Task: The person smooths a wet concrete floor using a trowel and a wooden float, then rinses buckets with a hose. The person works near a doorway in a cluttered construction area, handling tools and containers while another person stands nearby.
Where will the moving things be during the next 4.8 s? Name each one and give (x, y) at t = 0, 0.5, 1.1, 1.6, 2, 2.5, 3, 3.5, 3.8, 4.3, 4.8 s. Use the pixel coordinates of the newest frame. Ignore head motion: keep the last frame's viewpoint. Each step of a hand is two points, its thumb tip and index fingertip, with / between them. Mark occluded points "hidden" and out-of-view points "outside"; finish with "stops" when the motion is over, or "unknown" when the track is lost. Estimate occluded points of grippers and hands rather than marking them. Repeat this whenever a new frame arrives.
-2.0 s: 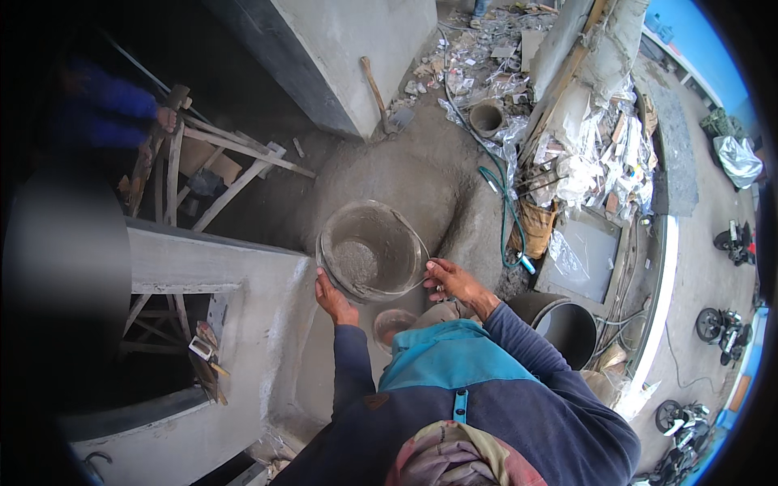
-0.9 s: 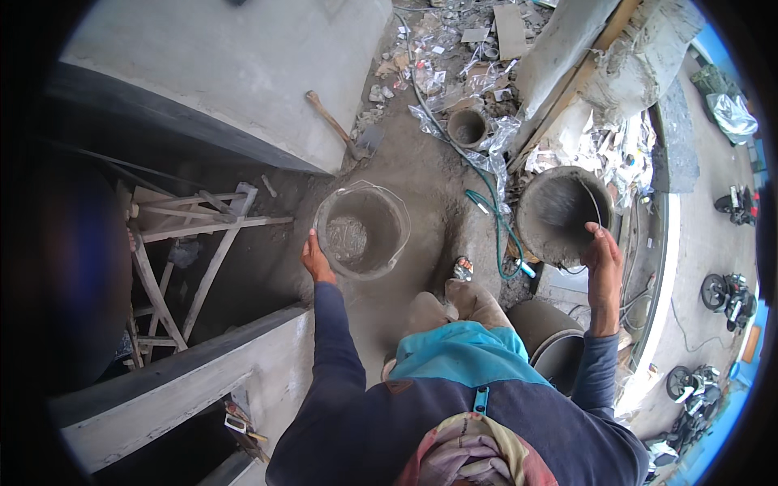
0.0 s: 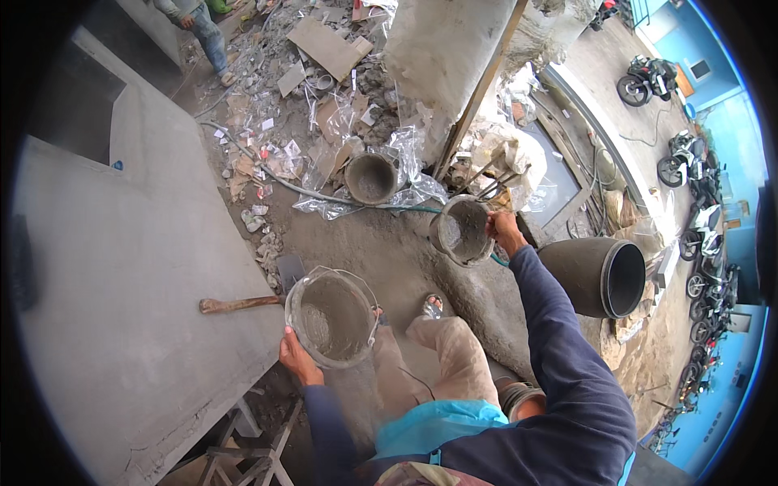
cement-coated orange bucket: (331, 320) (369, 317) (366, 305) (355, 308) (390, 310) (355, 283) (333, 266) (355, 315) (370, 316) (358, 295) (348, 284)
cement-coated gray bucket: (464, 230) (450, 202) stops
gray bucket with wire handle: (332, 316) (371, 312) (374, 299) (365, 304) (401, 305) (458, 285) (430, 252) (372, 228) stops
left hand: (284, 330)/(298, 333) (319, 317)/(328, 319) (309, 313)/(321, 304) (299, 329)/(312, 326) (338, 305)/(341, 304) (317, 286)/(322, 284) (302, 281)/(303, 279) (325, 328)/(331, 324) (337, 325)/(338, 328) (312, 298)/(322, 292) (290, 298)/(302, 284)
right hand: (488, 212)/(487, 214) (422, 239)/(423, 230) (421, 294)/(431, 277) (359, 318)/(357, 323) (401, 340)/(405, 342) (476, 312)/(471, 314) (426, 259)/(420, 252) (371, 256)/(370, 256) (410, 283)/(405, 279) (471, 371)/(469, 371) (470, 379)/(466, 377)

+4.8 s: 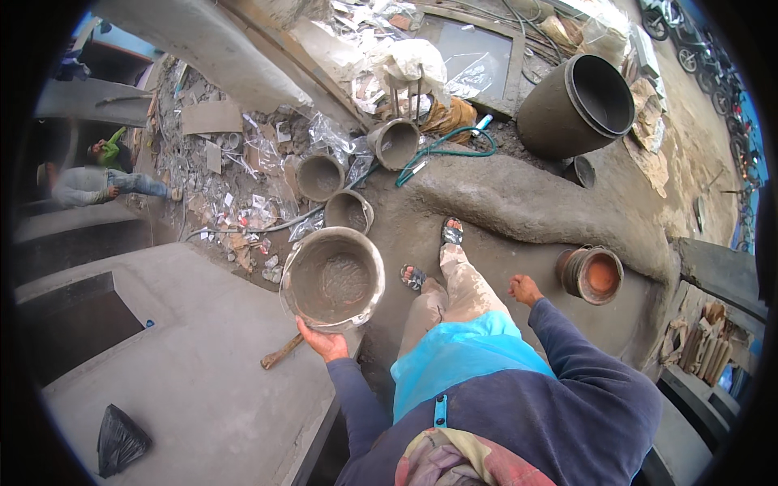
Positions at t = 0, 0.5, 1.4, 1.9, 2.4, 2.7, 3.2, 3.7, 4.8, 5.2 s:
cement-coated orange bucket: (333, 278) (317, 293) (353, 325) (342, 257) (333, 190) (332, 180) (339, 171) (308, 162) (199, 164) (208, 157)
green hose with spray nozzle: (432, 151) (432, 151) (441, 175) (446, 171) (458, 193) (472, 199) (452, 179) (397, 168) (266, 171) (273, 175)
left hand: (296, 319)/(303, 302) (293, 334)/(293, 328) (330, 361)/(335, 350) (314, 279)/(317, 278) (309, 202)/(308, 213) (302, 193)/(302, 205) (307, 189)/(308, 203) (284, 180)/(281, 187) (179, 164)/(177, 171) (189, 160)/(186, 166)
right hand: (513, 281)/(509, 281) (492, 247)/(495, 251) (422, 205)/(414, 198) (411, 216)/(413, 199) (410, 228)/(403, 215) (405, 218)/(395, 202) (392, 205)/(389, 196) (325, 194)/(313, 181) (221, 171)/(242, 175) (231, 167)/(251, 173)

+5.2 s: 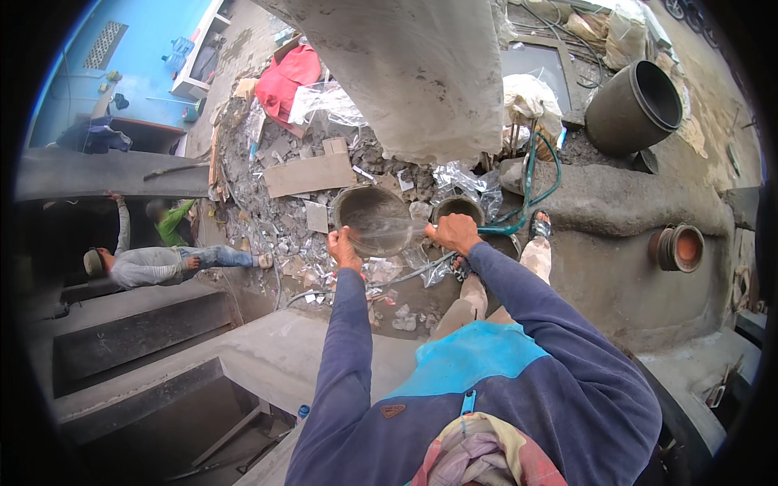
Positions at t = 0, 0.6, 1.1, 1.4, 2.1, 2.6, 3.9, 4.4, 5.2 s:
cement-coated orange bucket: (371, 220) (374, 210) (377, 210) (377, 206) (415, 198) (433, 184) (433, 177) stops
green hose with spray nozzle: (503, 230) (511, 232) (509, 234) (513, 236) (525, 237) (523, 251) (525, 239) stops
left hand: (346, 225)/(342, 233) (352, 212)/(347, 218) (357, 215)/(352, 219) (369, 212)/(361, 214) (406, 205)/(398, 204) (407, 179)/(401, 174) (414, 168)/(409, 157) (412, 164)/(411, 151) (412, 169)/(412, 160)
right hand: (428, 228)/(447, 230) (439, 213)/(455, 218) (437, 210)/(453, 220) (444, 212)/(459, 222) (473, 211)/(483, 219) (484, 223)/(489, 235) (492, 210)/(495, 221) stops

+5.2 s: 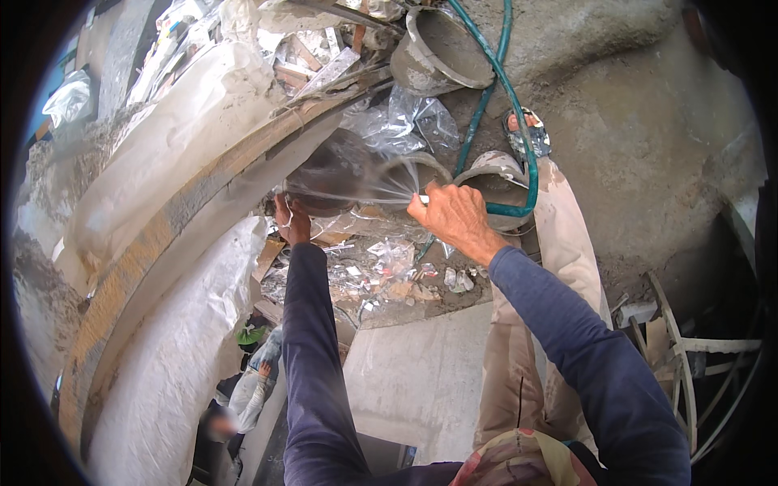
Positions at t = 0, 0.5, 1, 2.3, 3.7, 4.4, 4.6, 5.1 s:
cement-coated orange bucket: (328, 174) (328, 179) (330, 175) (319, 181) (319, 183) (318, 187) (312, 192) (320, 189)
green hose with spray nozzle: (517, 210) (544, 202) (532, 199) (522, 200) (533, 206) stops
left hand: (294, 202)/(284, 194) (303, 212)/(292, 210) (308, 211)/(296, 208) (299, 218)/(283, 213) (308, 201)/(297, 208) (328, 200)/(313, 207) (327, 207)/(312, 214) (330, 208)/(316, 213)
right hand: (417, 197)/(438, 202) (447, 183)/(467, 193) (434, 205)/(455, 209) (424, 206)/(444, 208) (440, 189)/(458, 197) stops

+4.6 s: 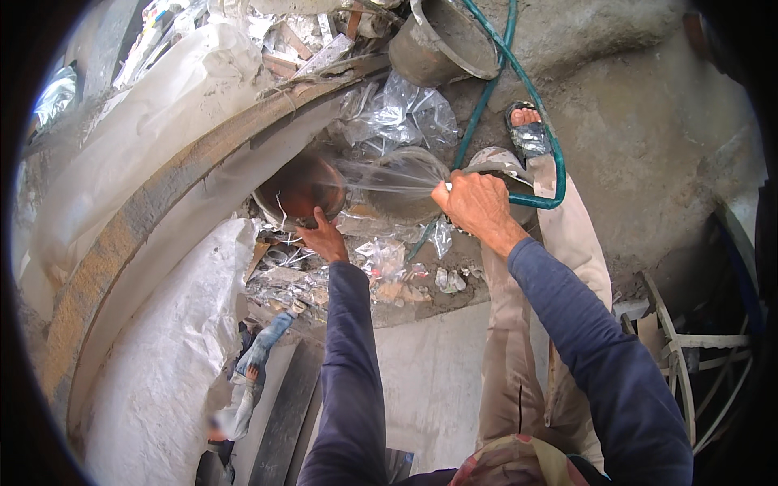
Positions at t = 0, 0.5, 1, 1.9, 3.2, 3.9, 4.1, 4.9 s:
cement-coated orange bucket: (301, 188) (310, 185) (311, 184) (301, 202) (299, 207) (299, 200) (299, 199) (318, 182)
left hand: (318, 205)/(301, 212) (321, 205)/(305, 211) (313, 208)/(295, 214) (286, 234)/(267, 233) (285, 234)/(262, 229) (285, 229)/(262, 223) (285, 227)/(262, 221) (309, 222)/(312, 212)
right hand: (443, 184)/(462, 191) (442, 184)/(459, 190) (442, 190)/(461, 196) (431, 190)/(451, 193) (437, 182)/(455, 190) (430, 183)/(448, 189) (431, 191)/(451, 198) (433, 201)/(455, 206)

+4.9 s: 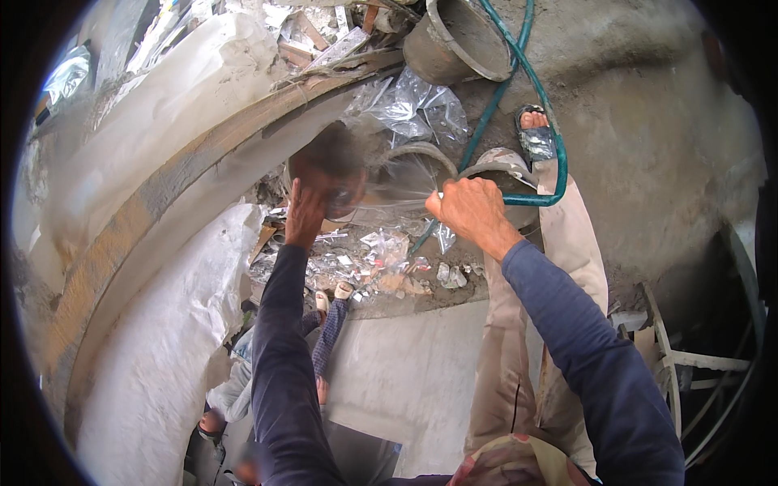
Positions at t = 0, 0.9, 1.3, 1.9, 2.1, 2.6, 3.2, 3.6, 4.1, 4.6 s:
cement-coated orange bucket: (326, 173) (315, 182) (323, 169) (288, 168) (312, 154) (339, 140) stops
cement-coated dark bucket: (416, 179) (416, 179) (416, 179) (416, 179) (416, 179) (421, 174) (319, 221) (302, 207) stops
green hose with spray nozzle: (541, 199) (533, 198) (545, 194) (559, 191) (566, 187) (572, 189) (532, 201) (528, 202) (527, 197) (519, 200)
left hand: (315, 211)/(319, 201) (309, 223)/(313, 212) (326, 203)/(328, 201) (303, 192)/(288, 176) (344, 167)/(332, 151) (396, 203)/(401, 208) (310, 248)/(312, 257) (288, 241)/(284, 237) (269, 227)/(271, 223) (259, 231)/(260, 226)
right hand: (436, 197)/(457, 204) (430, 202)/(452, 209) (441, 186)/(461, 201) (457, 171)/(476, 179) (463, 178)/(483, 184) (467, 184)/(490, 190) (428, 209)/(449, 210) (425, 200)/(446, 202) (422, 203)/(443, 206) (419, 206)/(438, 208)

